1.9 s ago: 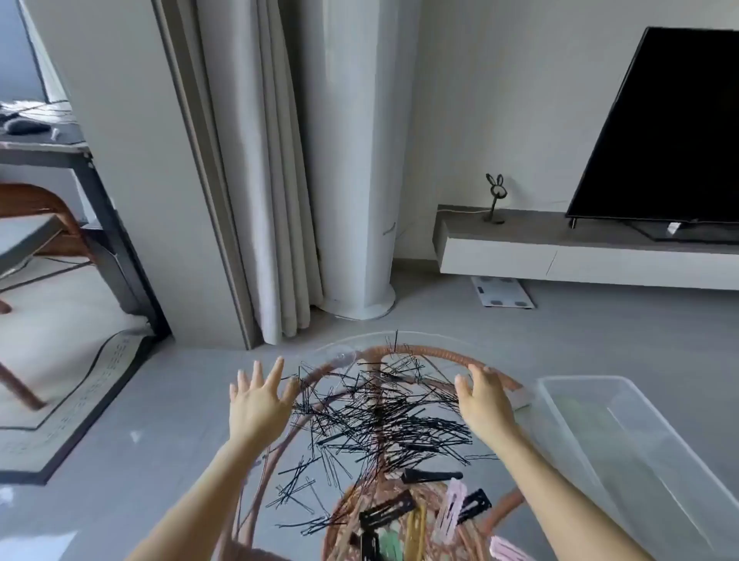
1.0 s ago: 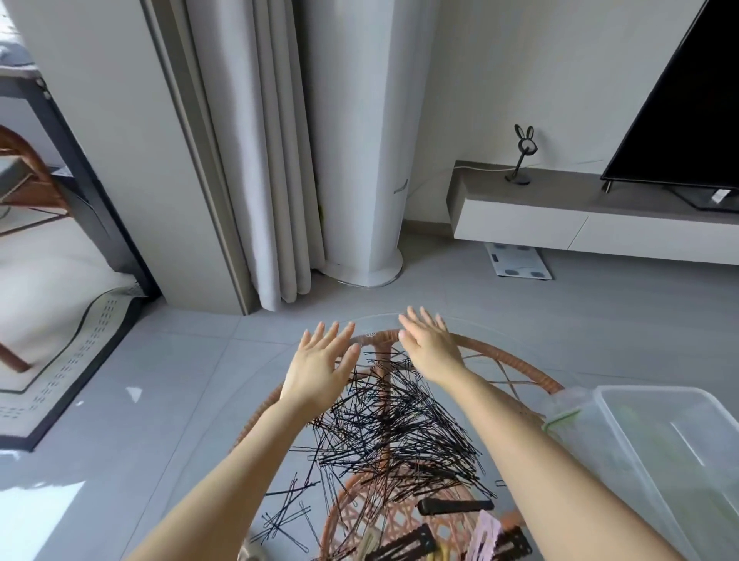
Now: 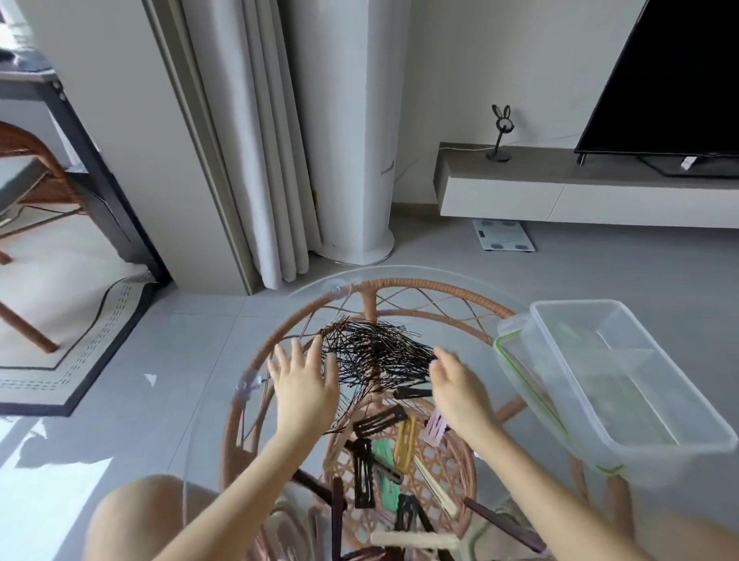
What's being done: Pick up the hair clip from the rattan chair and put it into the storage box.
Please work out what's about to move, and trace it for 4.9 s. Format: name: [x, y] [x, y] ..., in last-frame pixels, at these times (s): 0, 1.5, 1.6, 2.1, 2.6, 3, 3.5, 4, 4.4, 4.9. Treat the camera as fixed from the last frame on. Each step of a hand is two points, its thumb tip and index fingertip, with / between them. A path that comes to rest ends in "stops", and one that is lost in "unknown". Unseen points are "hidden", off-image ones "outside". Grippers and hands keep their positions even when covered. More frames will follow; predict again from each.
clear plastic storage box: [612, 382] [612, 382] [612, 382] [612, 382] [612, 382] [616, 369] [541, 355] [550, 368] stops
pile of black bobby pins: [372, 354] [382, 374] stops
mint green hair clip: [387, 468] [383, 435] [385, 434] [383, 414] stops
yellow hair clip: [406, 443] [406, 428] [407, 427] [408, 413] hidden hidden hidden hidden hidden hidden
pink hair clip: hidden [458, 495] [462, 491] [467, 494] [474, 496] stops
bunch of dark hair clips: hidden hidden hidden hidden hidden hidden hidden hidden [429, 471] [534, 416]
beige and black hair clips: hidden hidden hidden hidden hidden hidden hidden hidden [359, 472] [381, 367]
left hand: [332, 352]/[317, 331] outside/[433, 511] outside/[432, 521] [408, 475]/[386, 424] [372, 414]/[369, 408] [366, 381]/[363, 374] [345, 378]/[346, 371] [391, 535]/[392, 423] [374, 475]/[382, 442] [387, 388]/[362, 404]
right hand: [430, 357]/[432, 339] outside/[417, 549] outside/[421, 523] [410, 479]/[417, 389] [453, 432]/[459, 382] [578, 397]/[580, 404] [507, 386]/[506, 382] [417, 546]/[426, 426] [443, 482]/[426, 457] [537, 425]/[532, 413]

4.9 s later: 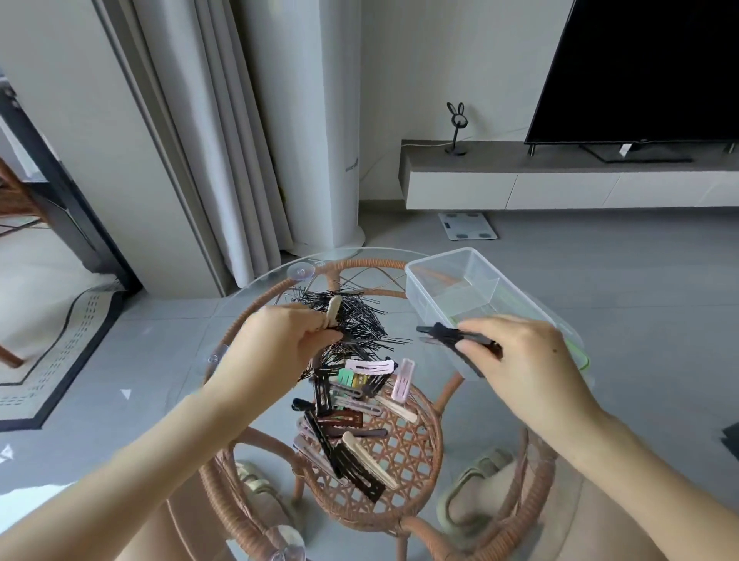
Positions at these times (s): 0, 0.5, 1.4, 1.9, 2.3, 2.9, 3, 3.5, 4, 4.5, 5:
black rectangular hair clip: [360, 477] [360, 477] [360, 477] [360, 477] [360, 477] [360, 477] [360, 477] [360, 477] [360, 477] [381, 439] [451, 333]
bunch of dark hair clips: [460, 339] [477, 333] [477, 333] [477, 333] [477, 333] [477, 333] [477, 333] [477, 333] [477, 333] [477, 333] hidden
beige and black hair clips: [333, 312] [487, 263] [490, 333] [490, 333] [490, 333] [490, 333] [490, 333] [490, 333] [490, 333] [490, 333] hidden
long dark hair clips: hidden hidden hidden hidden [333, 428] [447, 313] [475, 301] [470, 311] [465, 322] [465, 322] hidden
mauve and beige hair clips: hidden hidden hidden hidden hidden [325, 461] [325, 461] [325, 461] [325, 461] [343, 447] [385, 345]
left hand: [339, 329]/[319, 347] [484, 267]/[463, 288] [361, 439]/[358, 379] [353, 479]/[350, 452] [340, 435]/[336, 416] [431, 303]/[429, 298] [459, 293]/[457, 289] [401, 313]/[401, 309] [341, 468]/[340, 391] [346, 441]/[344, 422] [383, 354]/[380, 349]
right hand: [464, 348]/[459, 339] [519, 306]/[510, 310] [383, 444]/[378, 370] [390, 426]/[365, 413] [383, 439]/[371, 434] [486, 306]/[476, 298] [507, 292]/[497, 284] [428, 363]/[442, 327] [340, 503]/[356, 380] [364, 447]/[363, 430] [416, 353]/[420, 336]

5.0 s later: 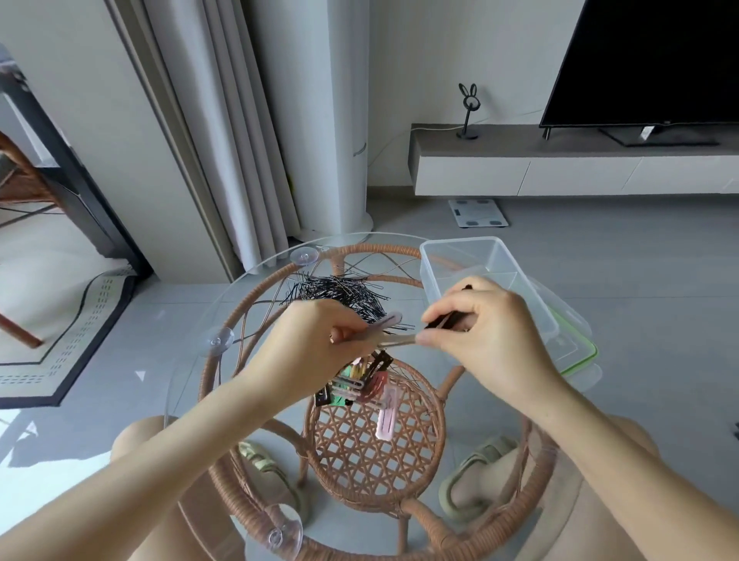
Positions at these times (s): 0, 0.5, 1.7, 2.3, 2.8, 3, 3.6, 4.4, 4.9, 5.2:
mint green hair clip: [339, 399] [339, 399] [339, 399] [339, 399] [339, 399] [339, 399] [339, 399] [341, 349] [390, 311] [495, 280]
pink hair clip: [387, 414] [387, 414] [387, 414] [451, 398] hidden hidden hidden hidden hidden hidden
black rectangular hair clip: [448, 317] [544, 270] hidden hidden hidden hidden hidden hidden hidden hidden
mauve and beige hair clips: [379, 329] [496, 260] [482, 317] hidden hidden hidden hidden hidden hidden hidden
brown and black hair clips: hidden hidden [386, 363] [428, 323] [493, 289] [498, 317] [498, 317] [498, 317] hidden hidden
left hand: [379, 338]/[377, 333] [488, 268]/[479, 284] [336, 422]/[333, 389] [300, 386]/[304, 384] [407, 286]/[416, 285] [452, 283]/[457, 291] [367, 289]/[374, 288] [312, 373]/[317, 374] [301, 341]/[305, 334] [424, 289]/[430, 283]
right hand: [413, 338]/[417, 320] [515, 287]/[521, 274] [380, 437]/[369, 412] [427, 347]/[443, 367] [493, 297]/[497, 299] [498, 300]/[501, 309] [431, 338]/[432, 318] [357, 359]/[348, 348] [410, 330]/[402, 316] [521, 292]/[511, 284]

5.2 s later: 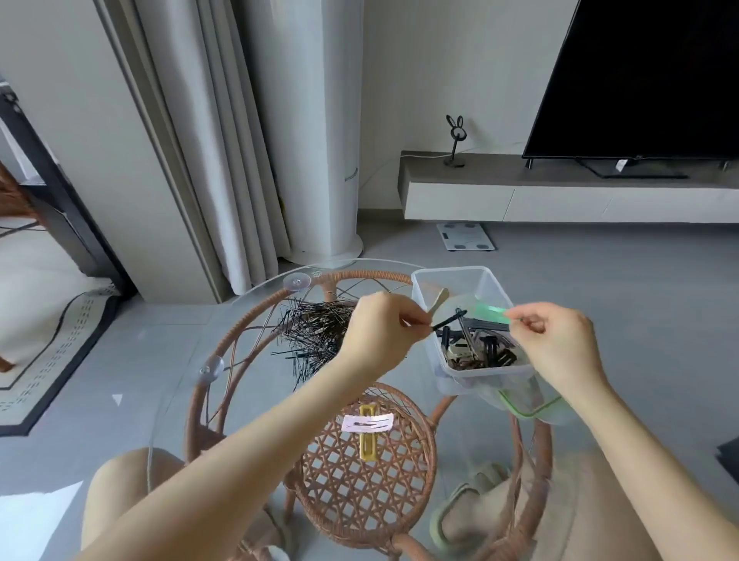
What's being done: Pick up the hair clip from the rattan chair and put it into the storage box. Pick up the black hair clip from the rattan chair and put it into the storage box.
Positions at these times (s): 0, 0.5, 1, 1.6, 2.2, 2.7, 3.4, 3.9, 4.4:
pile of black bobby pins: [318, 332] [318, 332] [318, 332] [318, 332] [328, 321] [314, 333] [313, 359] [320, 361] [354, 359]
mint green hair clip: [490, 312] [501, 329] stops
yellow hair clip: [367, 434] [367, 434] [378, 425] [473, 322] [478, 350] stops
pink hair clip: [367, 423] [367, 423] [424, 369] [481, 315] [485, 333] stops
small bunch of black bobby pins: hidden hidden hidden hidden hidden hidden hidden [353, 331] [395, 269]
small bunch of black bobby pins: hidden hidden hidden hidden hidden hidden hidden [291, 350] [297, 332]
left hand: [422, 322]/[427, 316] [340, 359]/[348, 365] [325, 400]/[314, 406] [384, 317]/[377, 321] [297, 298]/[296, 291] [320, 286]/[327, 284] [317, 398]/[315, 337] [292, 357]/[293, 341] [286, 334]/[286, 331]
right hand: [515, 324]/[506, 316] [361, 435]/[379, 386] [408, 425]/[388, 405] [499, 329]/[490, 334] [350, 324]/[362, 310] [326, 296]/[326, 287] [335, 371]/[331, 330] [354, 333]/[349, 317] [392, 271]/[390, 254]

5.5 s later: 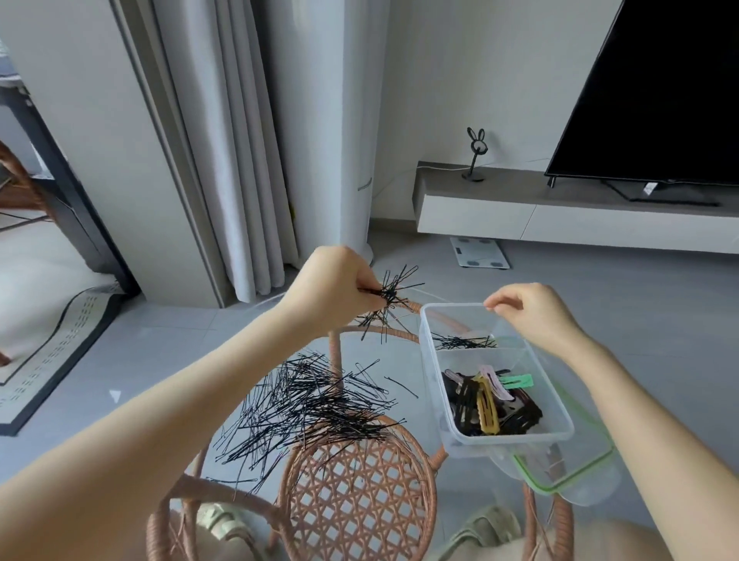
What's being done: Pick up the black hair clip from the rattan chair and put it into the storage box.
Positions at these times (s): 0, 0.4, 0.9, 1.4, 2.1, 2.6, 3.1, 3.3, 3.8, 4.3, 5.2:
pile of black bobby pins: [309, 408] [309, 408] [309, 408] [309, 408] [332, 411] [330, 398] [327, 406] stops
small bunch of black bobby pins: [389, 296] [484, 313] [465, 338] [465, 338] [465, 338] [465, 338] [465, 338] hidden hidden hidden hidden
small bunch of black bobby pins: hidden hidden hidden hidden hidden hidden [344, 378] [355, 353] [455, 300] [463, 338] hidden
left hand: [380, 293]/[378, 292] [472, 314]/[466, 314] [445, 306]/[447, 300] [305, 408]/[275, 360] [323, 351]/[332, 337] [318, 420]/[316, 370] [287, 384]/[292, 378] [277, 373]/[283, 366] [287, 366]/[292, 361] [354, 303]/[356, 299] [452, 296]/[451, 291]
right hand: [497, 308]/[483, 308] [542, 315]/[525, 312] [499, 314]/[490, 300] [368, 397]/[393, 361] [333, 354]/[334, 337] [323, 429]/[333, 377] [336, 382]/[336, 371] [346, 357]/[346, 348] [451, 307]/[447, 299] [478, 301]/[468, 297] [514, 320]/[500, 306]

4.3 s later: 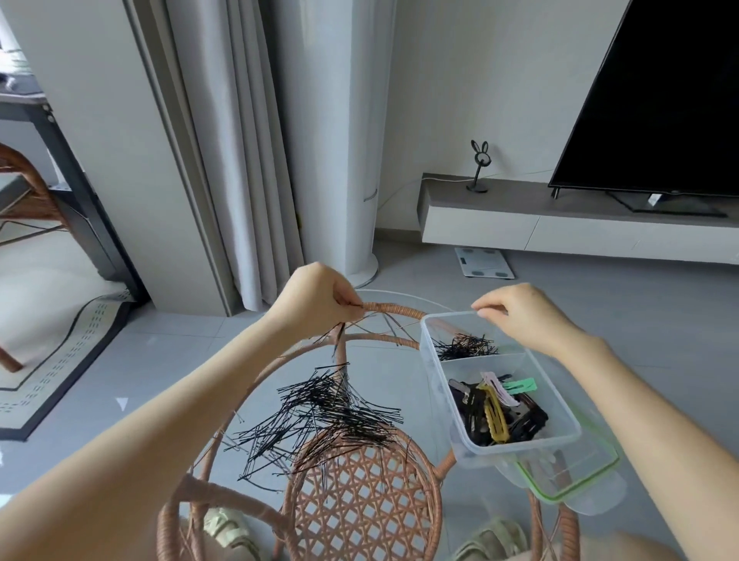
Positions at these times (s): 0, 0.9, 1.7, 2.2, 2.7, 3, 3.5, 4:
small bunch of black bobby pins: hidden hidden hidden hidden [347, 407] [366, 383] [461, 293] [468, 343]
few black bobby pins: hidden hidden hidden hidden [301, 403] [305, 395] [325, 358] [433, 295]
left hand: [360, 310]/[362, 306] [456, 303]/[454, 298] [328, 398]/[310, 369] [317, 442]/[321, 379] [300, 403]/[309, 392] [297, 397]/[300, 393] [311, 358]/[316, 355] [423, 295]/[426, 291]
right hand: [481, 309]/[471, 304] [516, 326]/[502, 312] [306, 441]/[339, 365] [315, 435]/[336, 394] [351, 405]/[350, 391] [362, 381]/[366, 363] [465, 299]/[461, 285] [485, 319]/[477, 314]

